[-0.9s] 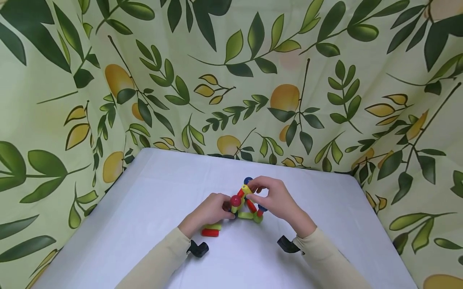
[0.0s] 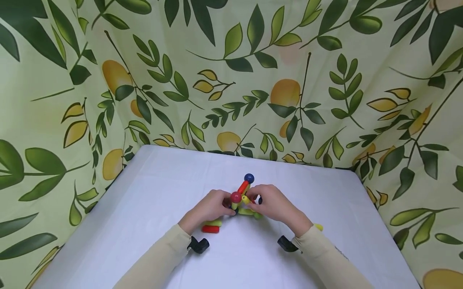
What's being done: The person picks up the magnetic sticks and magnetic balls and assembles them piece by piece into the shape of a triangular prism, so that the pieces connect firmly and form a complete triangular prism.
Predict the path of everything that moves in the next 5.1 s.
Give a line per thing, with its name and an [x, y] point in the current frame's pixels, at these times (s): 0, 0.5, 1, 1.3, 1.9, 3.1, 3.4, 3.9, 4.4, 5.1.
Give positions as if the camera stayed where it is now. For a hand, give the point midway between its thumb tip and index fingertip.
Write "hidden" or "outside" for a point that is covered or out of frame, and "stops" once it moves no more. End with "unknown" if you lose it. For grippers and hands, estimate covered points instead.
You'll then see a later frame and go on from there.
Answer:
short light green magnetic stick: [214, 223] [214, 223] [214, 223] [214, 223] [215, 223] [219, 190] [242, 190] [250, 196] stops
left hand: [238, 211] [238, 211] [238, 211] [236, 209] [218, 220] [223, 194] [244, 194] [253, 199] [253, 201] [231, 205]
right hand: [248, 205] [248, 207] [250, 202] [264, 194] [260, 213] stops

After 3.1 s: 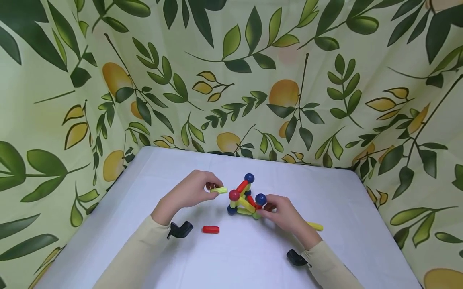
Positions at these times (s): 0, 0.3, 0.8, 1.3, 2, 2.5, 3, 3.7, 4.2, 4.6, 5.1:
short light green magnetic stick: [218, 190] [241, 190] [249, 196] [249, 198] [247, 197] [246, 197] [244, 193] [241, 190] stops
long yellow magnetic stick: [313, 226] [313, 226] [313, 226] [313, 226] [313, 226] [313, 226] [313, 226] [313, 226] [313, 226] [306, 221] [302, 220]
left hand: [222, 194] [243, 194] [252, 199] [252, 201] [231, 205] [235, 205] [240, 196] [242, 192] [235, 214] stops
right hand: [259, 212] [258, 212] [259, 211] [260, 212] [260, 215] [256, 218] [248, 222] [242, 223] [299, 207] [311, 221] [308, 226]

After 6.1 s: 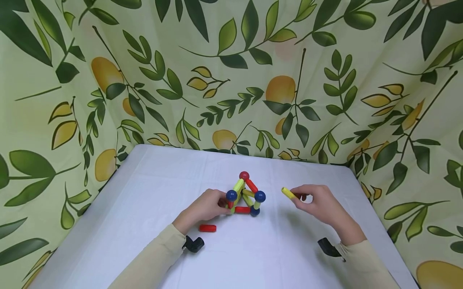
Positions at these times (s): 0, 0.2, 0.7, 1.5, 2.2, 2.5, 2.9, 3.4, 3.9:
long yellow magnetic stick: [291, 196] [286, 187] [258, 181] [243, 193] [242, 200] [242, 200] [245, 203] stops
short red magnetic stick: [208, 228] [208, 228] [208, 228] [208, 228] [208, 228] [208, 228] [211, 228] [221, 213] [244, 193]
left hand: [234, 211] [233, 211] [233, 210] [233, 210] [233, 210] [233, 210] [215, 231] [224, 219] [248, 199]
right hand: [295, 199] [289, 192] [259, 184] [244, 196] [244, 204] [244, 201] [270, 187] [275, 189] [269, 193]

